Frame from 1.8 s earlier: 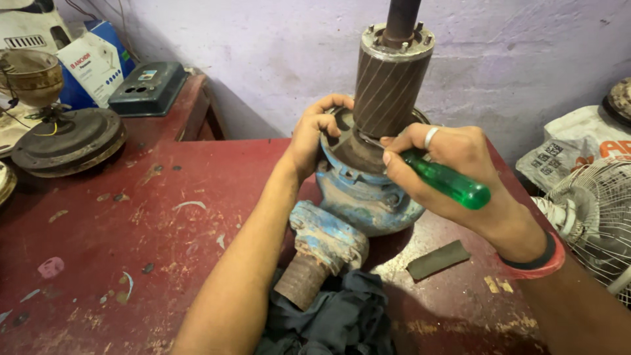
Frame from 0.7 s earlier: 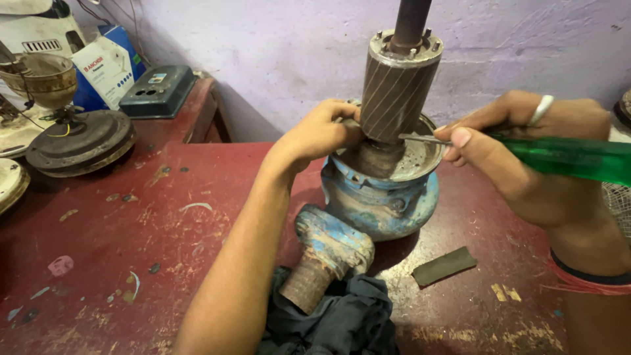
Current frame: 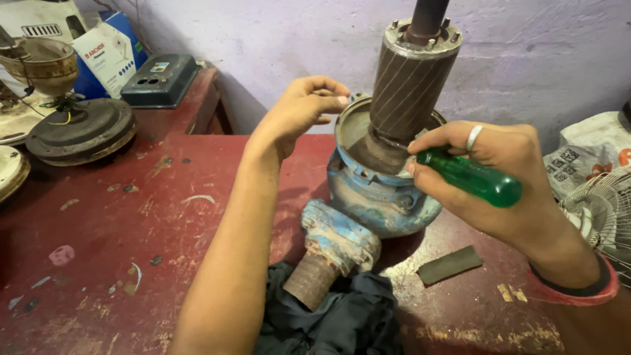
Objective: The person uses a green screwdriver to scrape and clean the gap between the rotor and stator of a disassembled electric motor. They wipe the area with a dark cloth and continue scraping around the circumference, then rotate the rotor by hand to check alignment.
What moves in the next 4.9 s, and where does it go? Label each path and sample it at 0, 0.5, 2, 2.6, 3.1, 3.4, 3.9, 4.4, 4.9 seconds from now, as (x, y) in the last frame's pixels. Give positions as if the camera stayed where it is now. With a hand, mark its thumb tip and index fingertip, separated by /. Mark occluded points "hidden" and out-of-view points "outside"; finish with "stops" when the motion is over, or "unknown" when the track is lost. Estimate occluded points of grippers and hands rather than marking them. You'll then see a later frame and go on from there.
green-handled screwdriver: (446, 168) (439, 166) (454, 169) (440, 167) (409, 182) (408, 177) (401, 182) (425, 175) (421, 171)
left hand: (343, 102)/(344, 99) (353, 113)/(359, 108) (361, 123)/(373, 115) (364, 122)/(375, 113) (367, 122)/(379, 119) (368, 123)/(381, 120) (369, 117)/(373, 120) (347, 112)/(356, 107) (358, 117)/(364, 110)
right hand: (414, 168)/(413, 148) (405, 162)/(410, 145) (429, 177)/(421, 158) (424, 162)/(430, 148) (394, 174)/(409, 164) (393, 170)/(411, 165) (391, 177)/(401, 167) (417, 179)/(430, 170) (399, 172)/(412, 160)

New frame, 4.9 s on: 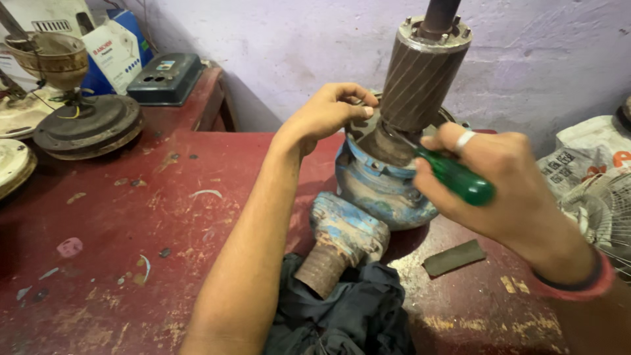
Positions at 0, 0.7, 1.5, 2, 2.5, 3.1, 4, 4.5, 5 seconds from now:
green-handled screwdriver: (435, 162) (445, 157) (469, 147) (462, 146) (457, 151) (453, 160) (464, 150) (453, 158) (448, 159)
left hand: (368, 113)/(373, 106) (367, 122)/(380, 113) (359, 125)/(378, 113) stops
right hand: (414, 163)/(426, 151) (436, 161)/(447, 150) (453, 149)/(455, 137) (455, 148)/(453, 138) (445, 155)/(444, 135) (438, 161)/(440, 145) (451, 156)/(449, 141) (441, 162)/(441, 144) (431, 162)/(428, 137)

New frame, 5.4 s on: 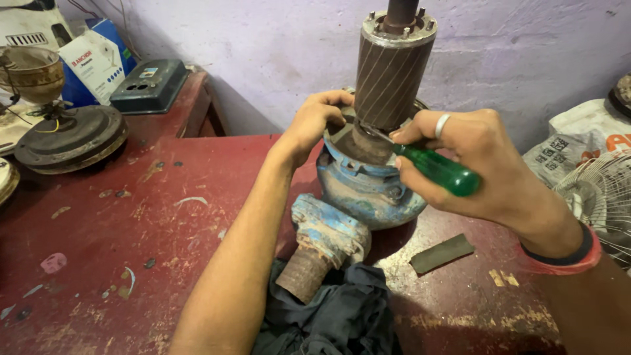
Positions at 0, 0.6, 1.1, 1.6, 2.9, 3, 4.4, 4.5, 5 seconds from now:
green-handled screwdriver: (418, 159) (403, 163) (550, 156) (545, 161) (454, 185) (453, 183) (475, 210) stops
dark grey cloth: (327, 314) (327, 314) (327, 314) (327, 314) (281, 329) (276, 331) (113, 354) (29, 346) (327, 236)
left hand: (341, 123)/(360, 110) (342, 124)/(361, 112) (346, 123)/(362, 114) (361, 128)/(353, 100) (391, 343)/(373, 293) (397, 326)/(385, 310) (265, 156)/(268, 136) (285, 99)/(283, 80) (356, 95)/(349, 81)
right hand: (406, 163)/(401, 139) (395, 169)/(391, 143) (542, 137)/(537, 130) (517, 150)/(530, 160) (441, 190)/(453, 179) (441, 189)/(452, 180) (456, 186)/(458, 184) (430, 208)/(428, 205) (380, 204)/(391, 191)

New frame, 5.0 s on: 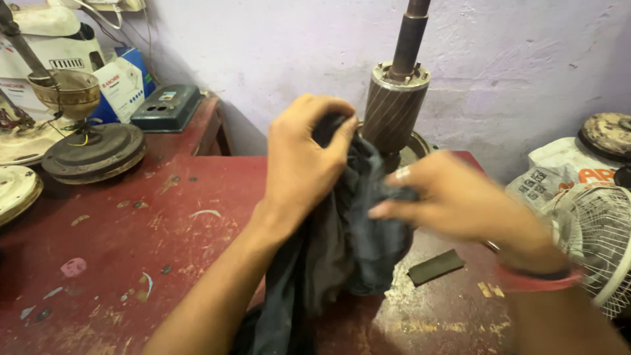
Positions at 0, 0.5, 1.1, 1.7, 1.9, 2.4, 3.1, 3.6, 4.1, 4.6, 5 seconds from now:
dark grey cloth: (330, 237) (366, 232) (353, 244) (352, 244) (352, 242) (355, 240) (360, 239) (362, 243) (355, 237) (358, 241) (351, 229)
left hand: (357, 123)/(351, 112) (364, 178)/(371, 165) (398, 203)/(354, 140) (392, 228)/(371, 148) (393, 219)/(366, 141) (362, 198)/(372, 183) (386, 202)/(365, 156) (391, 198)/(366, 154) (376, 204)/(371, 157) (384, 207)/(356, 143) (368, 198)/(364, 147)
right hand: (374, 212)/(384, 202) (424, 139)/(431, 125) (390, 170)/(400, 108) (390, 169)/(415, 111) (389, 167)/(406, 129) (406, 175)/(413, 170) (405, 157)/(401, 142) (398, 142)/(411, 128) (400, 150)/(411, 137) (416, 173)/(404, 156) (411, 169)/(397, 149)

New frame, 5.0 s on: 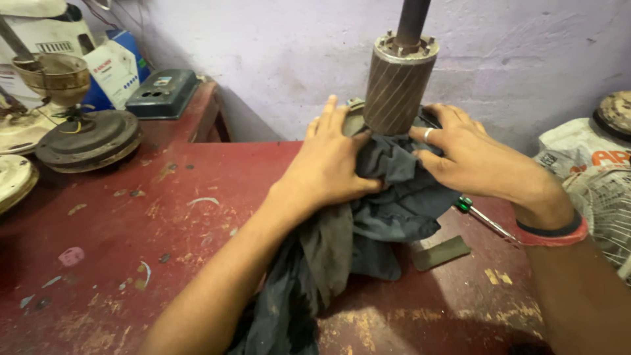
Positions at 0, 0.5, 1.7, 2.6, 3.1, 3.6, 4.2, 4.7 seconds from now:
dark grey cloth: (357, 222) (358, 231) (362, 232) (358, 229) (356, 235) (349, 225) (347, 226) (346, 229)
left hand: (376, 188)/(371, 132) (381, 194)/(372, 127) (381, 196)/(386, 167) (372, 156)/(362, 123) (387, 167)/(357, 149) (373, 163)/(369, 132) (368, 163)/(368, 133) (374, 166)/(370, 135)
right hand: (423, 156)/(408, 134) (408, 172)/(414, 138) (432, 168)/(433, 158) (415, 156)/(415, 129) (415, 136)/(413, 117) (408, 154)/(404, 134) (405, 154)/(399, 138) (402, 150)/(403, 139)

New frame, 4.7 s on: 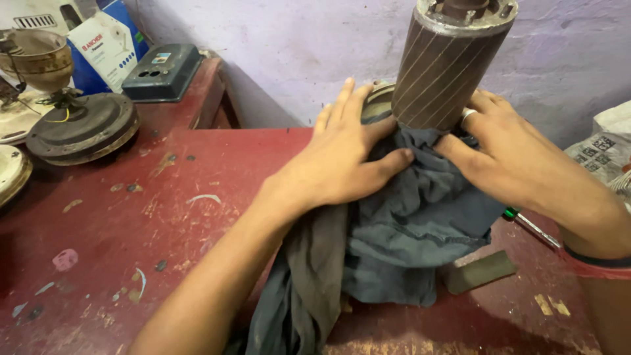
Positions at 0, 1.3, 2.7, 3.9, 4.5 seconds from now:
dark grey cloth: (365, 229) (372, 221) (378, 241) (257, 241) (235, 298)
left hand: (404, 160)/(399, 121) outside/(126, 1) (421, 214)/(394, 201) (105, 106)/(141, 56) (403, 134)/(399, 84)
right hand: (438, 139)/(439, 124) outside/(624, 71) (491, 181)/(483, 179) (521, 175)/(536, 146) (518, 161)/(530, 142)

